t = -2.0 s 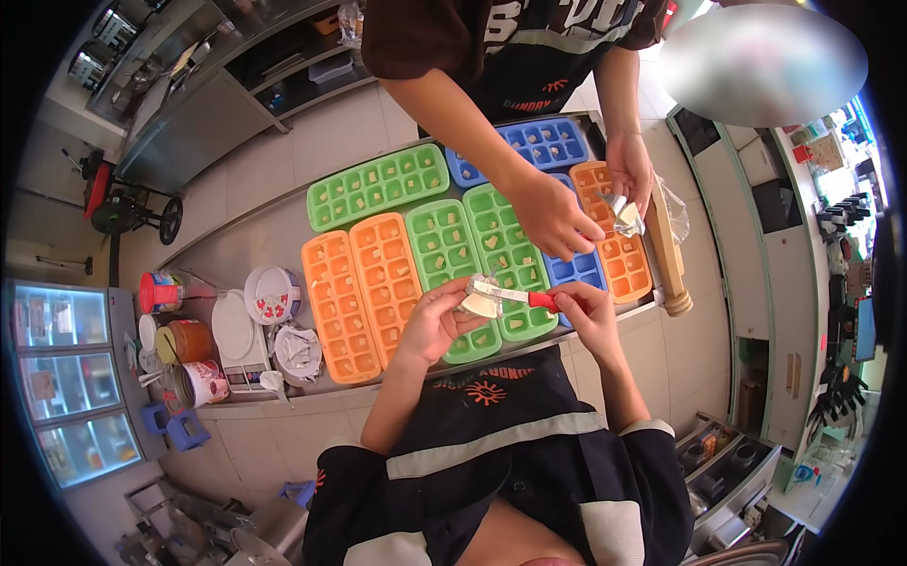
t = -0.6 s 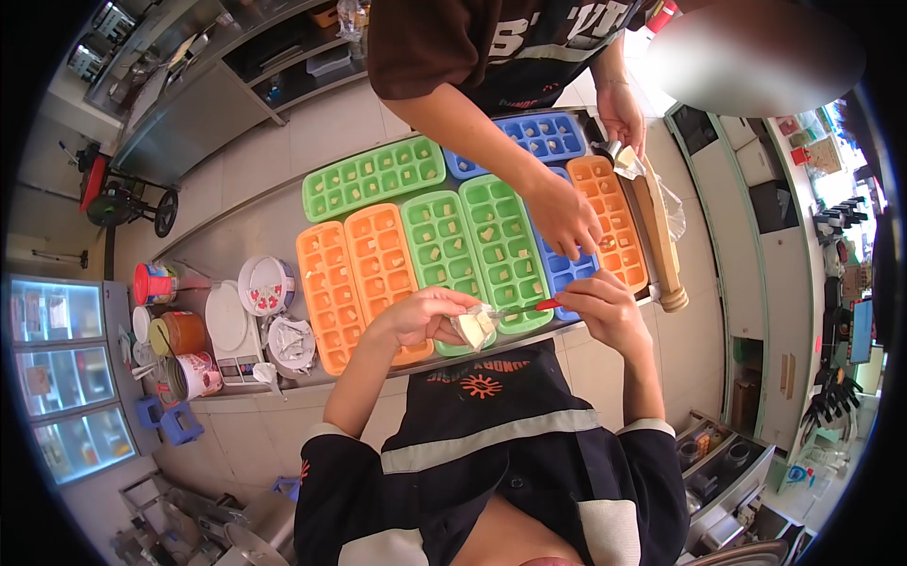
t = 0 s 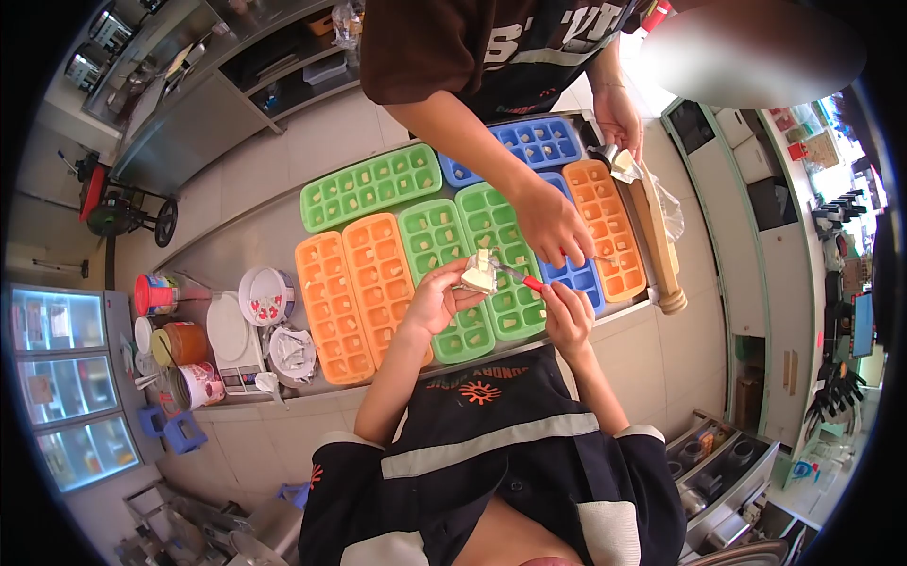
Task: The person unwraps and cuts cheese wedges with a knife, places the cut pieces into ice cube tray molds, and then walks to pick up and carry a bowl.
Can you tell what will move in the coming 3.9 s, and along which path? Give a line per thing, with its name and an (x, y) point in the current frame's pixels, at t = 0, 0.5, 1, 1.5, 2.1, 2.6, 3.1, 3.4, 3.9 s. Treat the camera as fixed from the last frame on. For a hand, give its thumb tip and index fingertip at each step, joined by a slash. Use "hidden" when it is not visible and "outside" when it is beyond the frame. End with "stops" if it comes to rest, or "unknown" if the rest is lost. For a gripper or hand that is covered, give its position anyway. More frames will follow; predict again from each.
red-handled knife: (526, 279) (518, 263) (507, 228) (521, 223) (514, 249) (515, 267) (500, 275) (496, 277) (512, 265)
cheese wedge in opened foil: (480, 275) (469, 259) (448, 220) (446, 227) (447, 239) (444, 248) (442, 251) (445, 251) (453, 249)
left hand: (456, 274)/(476, 259) (450, 259)/(466, 245) (432, 225)/(443, 210) (427, 231)/(437, 218) (427, 246)/(438, 229) (429, 261)/(433, 238) (433, 266)/(428, 242) (435, 270)/(432, 242) (441, 263)/(443, 239)
right hand: (551, 296)/(548, 286) (535, 280)/(537, 271) (523, 247)/(521, 232) (537, 239)/(536, 228) (543, 256)/(543, 246) (544, 287)/(546, 273) (526, 296)/(529, 280) (523, 297)/(523, 283) (538, 287)/(533, 274)

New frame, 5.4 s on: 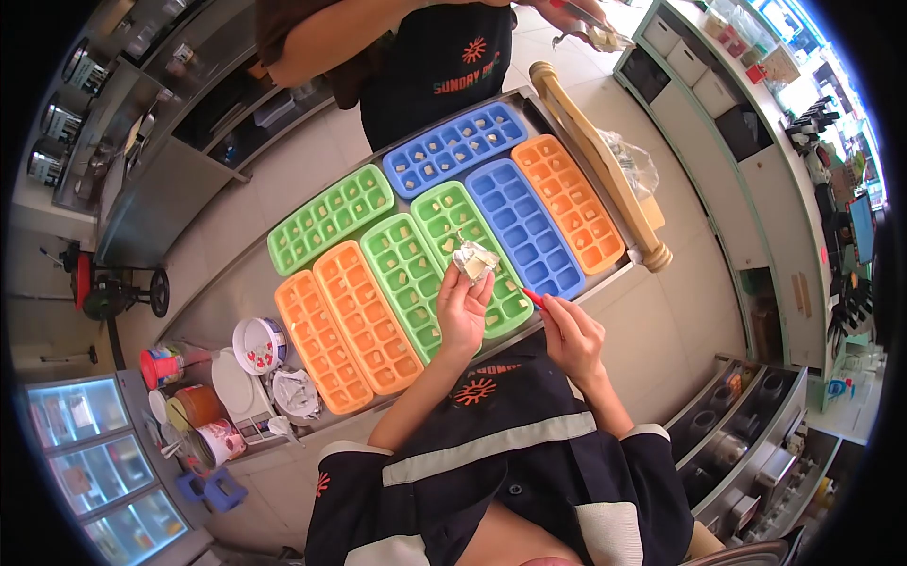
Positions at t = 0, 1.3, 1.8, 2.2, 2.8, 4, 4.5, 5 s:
red-handled knife: (524, 291) (574, 315) (571, 312) (550, 313) (554, 301) (544, 320) (553, 327) (554, 329)
cheese wedge in opened foil: (475, 260) (480, 261) (502, 268) (510, 271) (513, 274) (509, 284) (511, 319) (513, 319)
left hand: (462, 275)/(461, 249) (470, 274)/(469, 251) (490, 279)/(492, 258) (496, 282)/(501, 260) (498, 286)/(505, 264) (487, 291)/(494, 271) (495, 315)/(513, 308) (496, 314)/(513, 306)
right hand: (547, 310)/(550, 297) (589, 328)/(588, 323) (585, 331)/(592, 319) (566, 331)/(571, 320) (573, 326)/(574, 317) (566, 333)/(568, 322) (577, 337)/(578, 326) (577, 340)/(577, 330)

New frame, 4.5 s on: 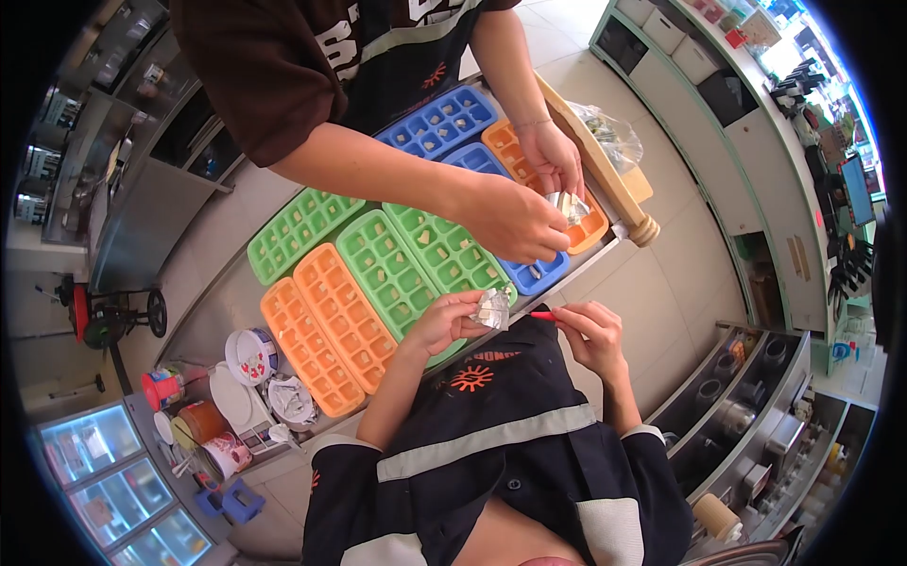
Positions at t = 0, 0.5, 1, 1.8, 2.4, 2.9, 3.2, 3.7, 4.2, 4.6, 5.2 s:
red-handled knife: (534, 314) (535, 316) (537, 316) (569, 288) (576, 277) (570, 269) (584, 286) (566, 290) (520, 268) (509, 260) (502, 288)
cheese wedge in opened foil: (492, 308) (494, 308) (501, 297) (525, 270) (513, 255) (498, 260) (481, 265) (391, 285) (223, 401) hidden hidden
left hand: (475, 306)/(494, 296) (476, 305)/(494, 294) (481, 296)/(500, 285) (508, 274)/(524, 262) (498, 259)/(510, 244) (482, 266)/(493, 248) (465, 271)/(476, 253) (378, 303)/(382, 278) (240, 412)/(220, 405) (268, 394)/(257, 380) (258, 363)/(258, 354)
right hand: (561, 323)/(560, 312) (562, 326)/(560, 316) (568, 334)/(561, 322) (583, 309)/(585, 301) (589, 295)/(593, 285) (585, 286)/(587, 275) (603, 303)/(606, 295) (588, 303)/(584, 298) (543, 280)/(533, 270) (528, 274)/(518, 270) (526, 299)/(514, 295)

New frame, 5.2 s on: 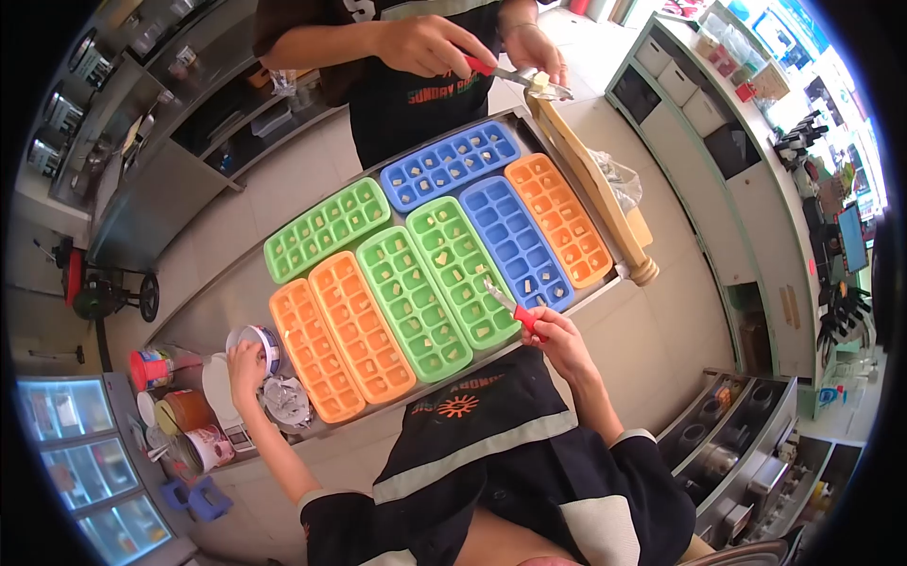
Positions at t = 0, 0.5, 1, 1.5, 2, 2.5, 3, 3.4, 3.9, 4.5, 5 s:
red-handled knife: (516, 310) (511, 314) (509, 309) (467, 335) (466, 341) (463, 340) (464, 341) (468, 344) (477, 345) (496, 336) (488, 353)
foil-wrapped cheese wedge: hidden hidden (245, 360) (447, 383) (456, 390) (455, 390) (454, 390) (454, 388) (456, 390) (449, 378) (456, 382)
left hand: (260, 359)/(260, 350) (257, 359)/(257, 350) (249, 356)/(244, 346) (430, 383)/(439, 377) (444, 385)/(451, 380) (445, 384)/(450, 378) (445, 385)/(452, 377) (442, 381)/(452, 376) (444, 381)/(451, 379) (432, 367)/(438, 363) (438, 371)/(443, 362)
right hand: (537, 321)/(526, 316) (531, 324)/(521, 322) (518, 331)/(510, 322) (455, 366)/(451, 365) (465, 374)/(458, 371) (465, 370)/(461, 372) (465, 369)/(462, 373) (468, 373)/(465, 375) (475, 376)/(473, 377) (481, 364)/(468, 362) (478, 395)/(472, 384)

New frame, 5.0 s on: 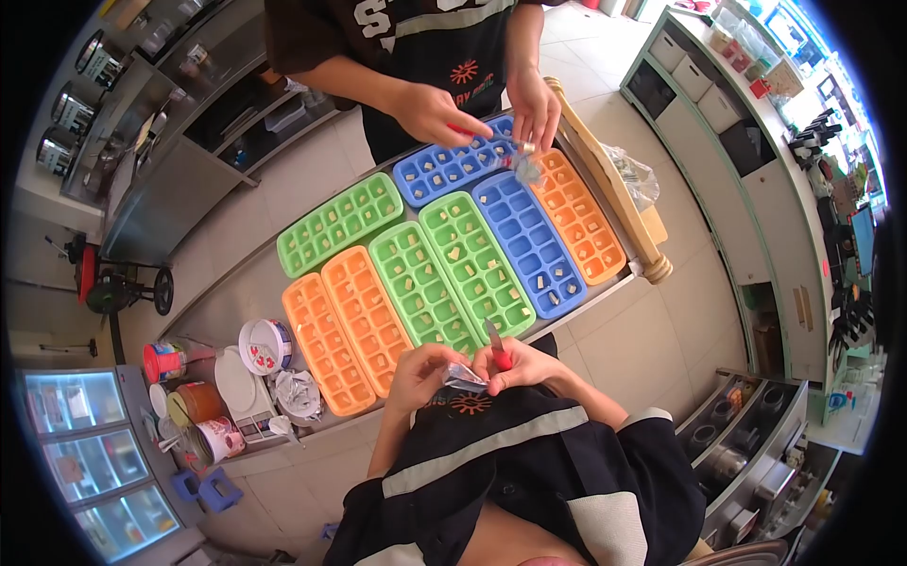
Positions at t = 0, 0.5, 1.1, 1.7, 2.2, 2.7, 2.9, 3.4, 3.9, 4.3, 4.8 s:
red-handled knife: (497, 350) (499, 348) (500, 358) (514, 360) (545, 310) (519, 302) (517, 303) (520, 298) (533, 294) (529, 296) (529, 287)
foil-wrapped cheese wedge: (465, 378) (473, 365) (473, 361) (482, 347) (451, 317) (483, 346) (488, 346) (492, 345) (499, 335) (496, 338) (496, 328)
left hand: (448, 366)/(453, 358) (469, 370)/(461, 358) (474, 363)/(477, 350) (472, 332)/(472, 331) (423, 303)/(434, 297) (467, 319)/(475, 320) (476, 320)/(478, 323) (480, 320)/(481, 322) (489, 325)/(486, 322) (484, 322)/(484, 322) (479, 309)/(484, 313)
right hand: (487, 392)/(481, 380) (492, 357)/(494, 346) (504, 359)/(494, 347) (502, 339)/(501, 334) (516, 325)/(513, 304) (498, 330)/(498, 331) (495, 335)/(498, 331) (505, 329)/(506, 332) (511, 319)/(512, 323) (509, 322)/(511, 328) (510, 313)/(512, 318)

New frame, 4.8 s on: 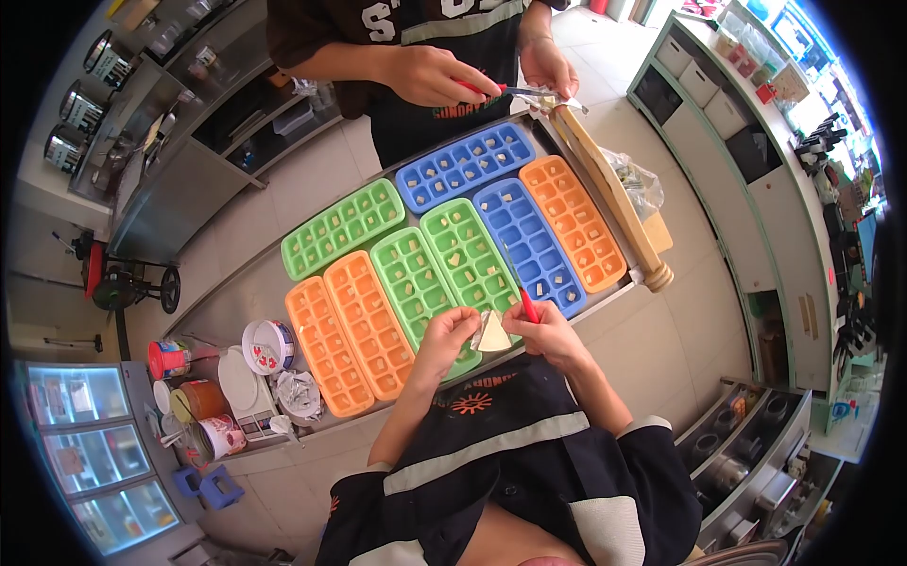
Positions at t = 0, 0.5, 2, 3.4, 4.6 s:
red-handled knife: (524, 294) (507, 197) (287, 398) hidden hidden
foil-wrapped cheese wedge: (492, 334) (481, 223) hidden hidden hidden
left hand: (475, 315)/(481, 319) (428, 286)/(436, 278) (341, 506)/(335, 503) outside outside
right hand: (506, 320)/(507, 324) (494, 218)/(494, 220) (290, 400)/(288, 393) outside unknown

